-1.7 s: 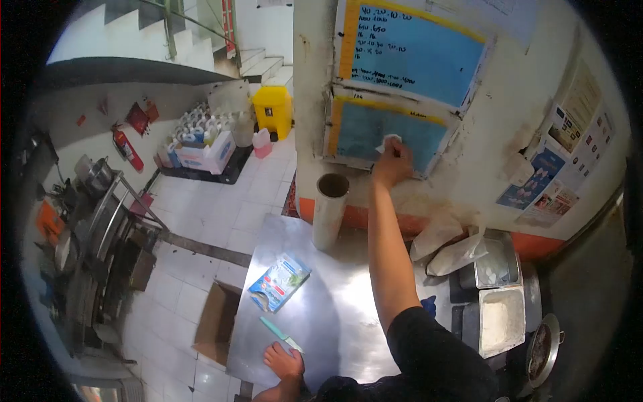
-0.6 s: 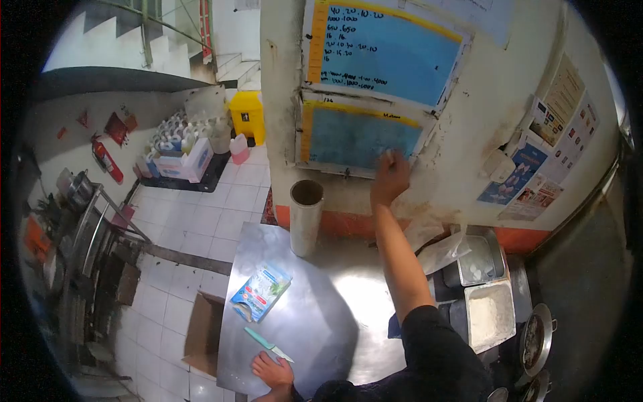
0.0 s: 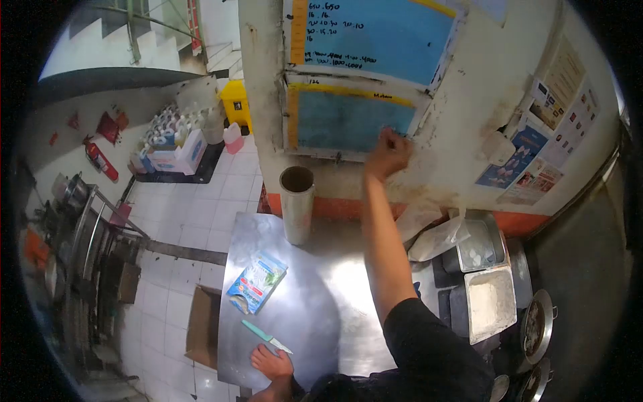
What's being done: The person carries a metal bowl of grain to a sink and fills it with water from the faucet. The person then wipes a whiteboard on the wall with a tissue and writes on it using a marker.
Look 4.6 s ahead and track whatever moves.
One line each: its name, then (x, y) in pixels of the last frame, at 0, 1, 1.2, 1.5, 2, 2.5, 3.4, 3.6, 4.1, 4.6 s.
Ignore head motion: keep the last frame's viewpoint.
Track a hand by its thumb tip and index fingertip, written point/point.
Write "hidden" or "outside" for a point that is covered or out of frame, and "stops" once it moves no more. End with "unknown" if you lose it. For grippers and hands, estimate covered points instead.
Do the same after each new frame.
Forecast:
crumpled white tissue: (388, 136) (345, 109) (396, 114) (344, 111) (310, 100) (321, 107) (327, 126) (337, 132) (320, 145) (316, 130)
right hand: (374, 134)/(373, 130) (346, 105)/(347, 105) (385, 110)/(386, 109) (335, 114)/(334, 111) (319, 98)/(316, 95) (319, 111)/(317, 108) (328, 127)/(324, 124) (333, 133)/(332, 133) (321, 148)/(320, 144) (320, 140)/(317, 140)

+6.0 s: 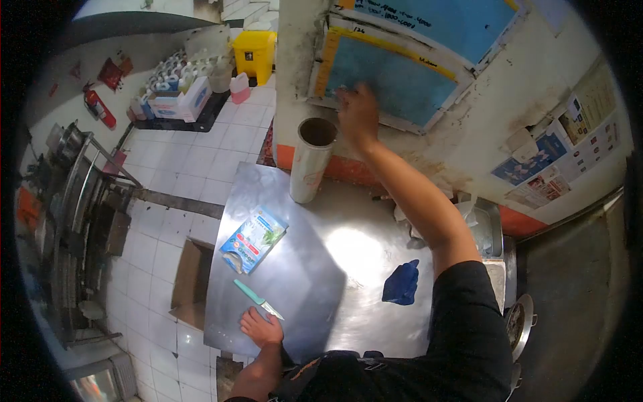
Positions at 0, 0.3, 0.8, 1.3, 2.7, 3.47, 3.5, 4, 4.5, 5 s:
crumpled white tissue: (343, 91) (342, 90) (398, 118) (379, 120) (275, 342) (213, 354) (223, 355) (368, 319) hidden hidden
white whiteboard marker: (381, 198) (381, 198) (381, 198) (381, 198) (381, 198) (381, 198) (381, 198) (381, 198) (352, 237) (309, 291)
black marker cap: hidden hidden hidden hidden hidden hidden hidden (383, 210) (343, 253) (286, 307)
left hand: (268, 317)/(252, 309) (269, 316)/(253, 309) (268, 318)/(253, 311) (270, 318)/(255, 312) (233, 367)/(226, 363) (220, 384)/(222, 384) (218, 382)/(220, 382) (219, 376)/(220, 379) (209, 385)/(208, 385) (229, 322)/(229, 316)
right hand: (345, 104)/(339, 96) (346, 101)/(338, 92) (390, 117)/(389, 115) (387, 122)/(385, 120) (298, 328)/(297, 320) (234, 339)/(238, 330) (242, 340)/(246, 332) (370, 308)/(370, 303) (381, 192)/(385, 189) (296, 293)/(300, 286)

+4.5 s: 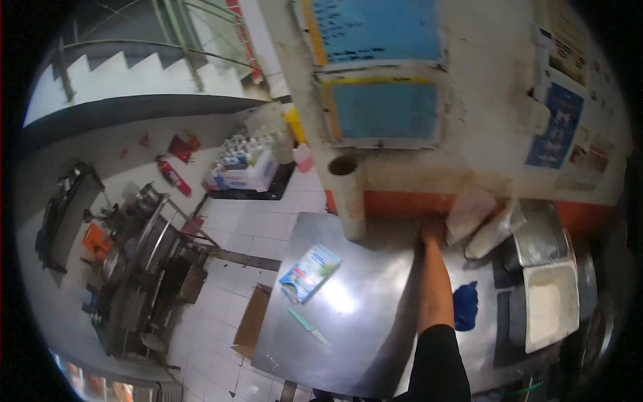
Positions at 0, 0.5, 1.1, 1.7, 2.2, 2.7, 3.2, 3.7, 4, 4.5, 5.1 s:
white whiteboard marker: (395, 267) (338, 313) (252, 342) (296, 290) (348, 123) (337, 111) (339, 115) (333, 100) (331, 103) (354, 136) (343, 134)
black marker cap: (382, 272) (322, 320) (244, 341) hidden hidden hidden hidden hidden hidden hidden hidden
left hand: outside (272, 336)/(274, 331) (260, 343)/(266, 346) (280, 289)/(279, 292) (283, 290)/(280, 290) (282, 289)/(280, 287) (283, 288)/(280, 286) (284, 292)/(280, 292) (283, 291)/(279, 291) (283, 289)/(280, 288) (283, 286)/(280, 285)
right hand: (428, 219)/(432, 216) (340, 314)/(345, 308) (264, 340)/(268, 343) (307, 301)/(311, 300) (357, 125)/(363, 120) (341, 113)/(343, 109) (345, 116)/(345, 111) (340, 101)/(346, 94) (338, 100)/(345, 93) (360, 140)/(364, 136) (349, 140)/(351, 135)

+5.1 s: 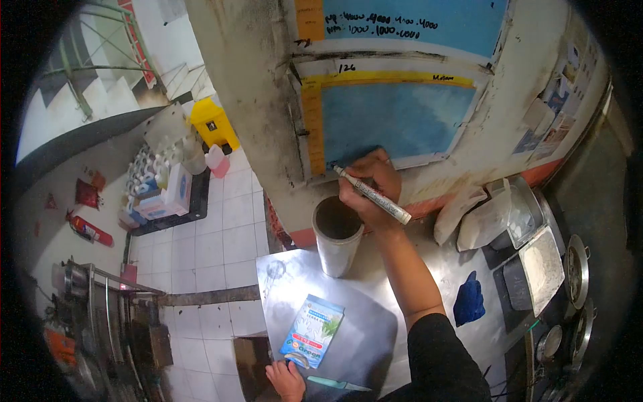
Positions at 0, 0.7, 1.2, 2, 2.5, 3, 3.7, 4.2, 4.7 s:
white whiteboard marker: (372, 194) (380, 194) (382, 194) (386, 192) (390, 194) (390, 193) (369, 197) stops
right hand: (344, 179)/(354, 173) (353, 175)/(364, 172) (356, 174)/(366, 171) (356, 174)/(368, 168) (363, 173)/(375, 172) (362, 170)/(372, 171) (342, 187)/(349, 179) stops

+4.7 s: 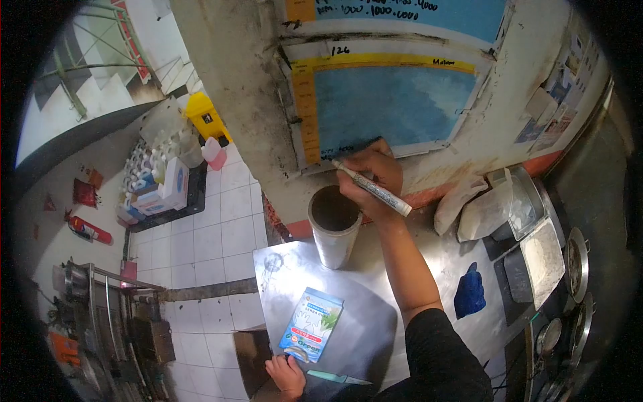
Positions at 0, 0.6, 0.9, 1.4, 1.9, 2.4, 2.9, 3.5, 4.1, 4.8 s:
white whiteboard marker: (371, 187) (369, 186) (371, 185) (407, 188) (392, 159) (392, 157) (389, 158) (393, 163) (402, 197) (378, 182)
right hand: (341, 174)/(348, 166) (341, 172)/(349, 165) (343, 168)/(351, 164) (388, 153)/(408, 149) (361, 145)/(390, 131) (351, 145)/(400, 128) (346, 152)/(395, 133) (357, 149)/(401, 139) (378, 196)/(369, 164) (349, 172)/(358, 162)

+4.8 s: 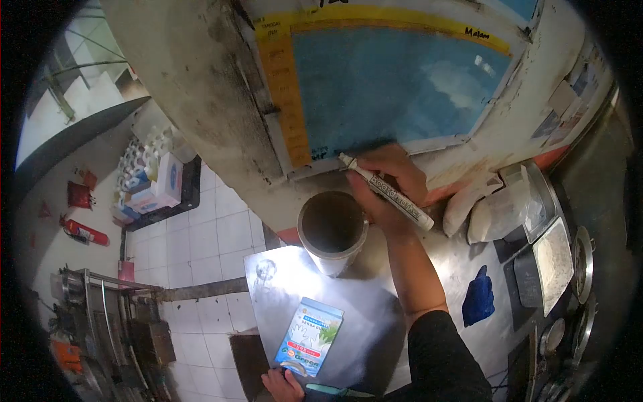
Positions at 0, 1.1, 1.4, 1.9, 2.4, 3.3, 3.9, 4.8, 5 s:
white whiteboard marker: (387, 190) (397, 191) (399, 192) (460, 242) (375, 388) (448, 334) (426, 186) (386, 130) (380, 127)
black marker cap: hidden hidden hidden hidden (279, 377) (285, 382) (289, 384) stops
left hand: (289, 372)/(280, 370) (288, 372)/(281, 370) (288, 372)/(281, 370) (290, 376)/(284, 374) (286, 381)/(280, 378) (292, 391)/(286, 390) (295, 388)/(286, 385) stops
right hand: (350, 176)/(361, 163) (361, 169)/(372, 161) (365, 166)/(375, 161) (441, 221)/(447, 216) (356, 388)/(355, 380) (429, 338)/(425, 303) (371, 150)/(387, 128) (331, 89)/(351, 88) (312, 102)/(346, 79)

